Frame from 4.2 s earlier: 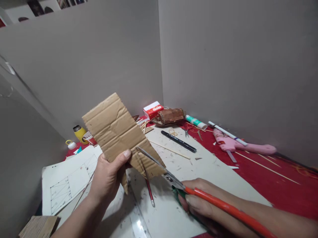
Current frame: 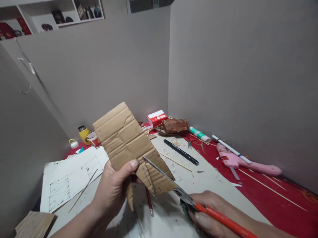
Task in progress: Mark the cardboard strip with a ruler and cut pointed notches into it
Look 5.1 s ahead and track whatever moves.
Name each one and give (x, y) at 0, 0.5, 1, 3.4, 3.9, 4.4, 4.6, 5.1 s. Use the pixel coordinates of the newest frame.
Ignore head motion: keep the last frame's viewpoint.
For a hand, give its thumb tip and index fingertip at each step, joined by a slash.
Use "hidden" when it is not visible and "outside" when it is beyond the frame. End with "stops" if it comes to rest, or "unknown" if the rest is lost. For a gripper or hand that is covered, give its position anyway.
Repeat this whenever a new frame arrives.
brown corrugated cardboard strip: (128, 146) (128, 143) (122, 139) (106, 140) (106, 139) (108, 141) (110, 143) (119, 148)
large scissors with orange and green handles: hidden hidden (187, 201) (185, 196) (185, 197) (184, 198) (185, 198) (181, 198)
left hand: (140, 160)/(138, 152) (139, 160)/(139, 155) (132, 154)/(130, 146) (128, 151)/(125, 148) (129, 153)/(124, 142) (127, 151)/(116, 136) (130, 154)/(119, 139) (135, 158)/(126, 147)

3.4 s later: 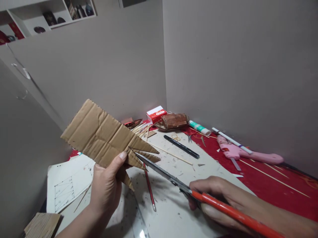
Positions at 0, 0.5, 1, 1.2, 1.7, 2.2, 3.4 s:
brown corrugated cardboard strip: (103, 139) (104, 139) (105, 141) (108, 142) (117, 147) (119, 149) (119, 149)
large scissors with orange and green handles: (185, 189) (185, 190) (185, 191) (185, 192) (181, 192) (181, 194) (182, 195)
left hand: (126, 149)/(123, 146) (127, 151)/(122, 141) (125, 149)/(114, 135) (128, 152)/(117, 138) (133, 156)/(125, 146) (134, 157)/(130, 152) (136, 162)/(134, 157)

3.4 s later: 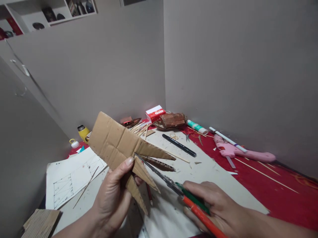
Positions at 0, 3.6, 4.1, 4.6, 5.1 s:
brown corrugated cardboard strip: (118, 147) (134, 194) (134, 180) (137, 192) (152, 208)
large scissors with orange and green handles: (179, 192) hidden (189, 171) (210, 136) (197, 161)
left hand: (135, 159)/(133, 155) (131, 176)/(128, 167) (133, 164)/(129, 161) (145, 174)/(143, 173) (163, 189)/(156, 191)

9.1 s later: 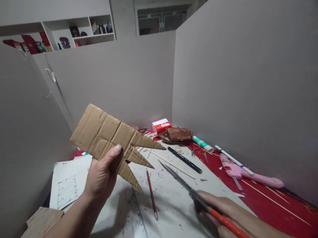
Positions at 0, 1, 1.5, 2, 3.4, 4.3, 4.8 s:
brown corrugated cardboard strip: (109, 138) (133, 146) (132, 147) (133, 147) (136, 150) stops
large scissors with orange and green handles: (201, 201) (199, 201) (197, 200) (196, 201) (192, 197) (196, 205) (195, 205)
left hand: (121, 144)/(115, 133) (142, 154)/(136, 140) (144, 159)/(138, 145) (145, 159)/(137, 146) (149, 163)/(141, 148) (154, 169)/(143, 151) (153, 167)/(142, 149)
right hand: (202, 220)/(194, 208) (202, 218)/(208, 229) (197, 215)/(210, 230) (203, 215)/(203, 229) (198, 202)/(209, 228) (192, 221)/outside (188, 217)/(196, 234)

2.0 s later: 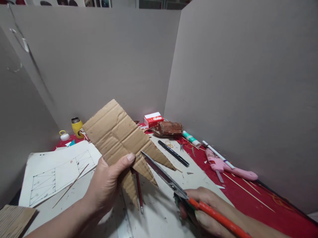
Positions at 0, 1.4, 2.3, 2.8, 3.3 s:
brown corrugated cardboard strip: (121, 138) (125, 142) (127, 143) (127, 141) (116, 135)
left hand: (134, 153)/(127, 137) (138, 156)/(131, 141) (143, 163)/(133, 144) (142, 162)/(132, 142) (132, 152)/(119, 132)
right hand: (191, 213)/(188, 222) (190, 201)/(195, 224) (177, 216)/(187, 230) (174, 212)/(179, 226) (185, 220)/(192, 227)

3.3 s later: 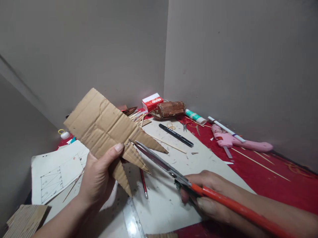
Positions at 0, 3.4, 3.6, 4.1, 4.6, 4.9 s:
brown corrugated cardboard strip: (105, 130) (97, 123) (95, 124) (96, 130) (101, 133) (101, 133)
large scissors with orange and green handles: (185, 182) (180, 175) (176, 171) (176, 174) stops
left hand: (124, 145)/(109, 125) (116, 136)/(105, 121) (116, 138)/(105, 123) (119, 142)/(105, 126) (122, 143)/(109, 128) (123, 143)/(110, 129)
right hand: (188, 208)/(197, 211) (179, 188)/(197, 194) (176, 188)/(195, 193) (178, 190)/(195, 193) (176, 191)/(195, 194) (174, 191)/(194, 194)

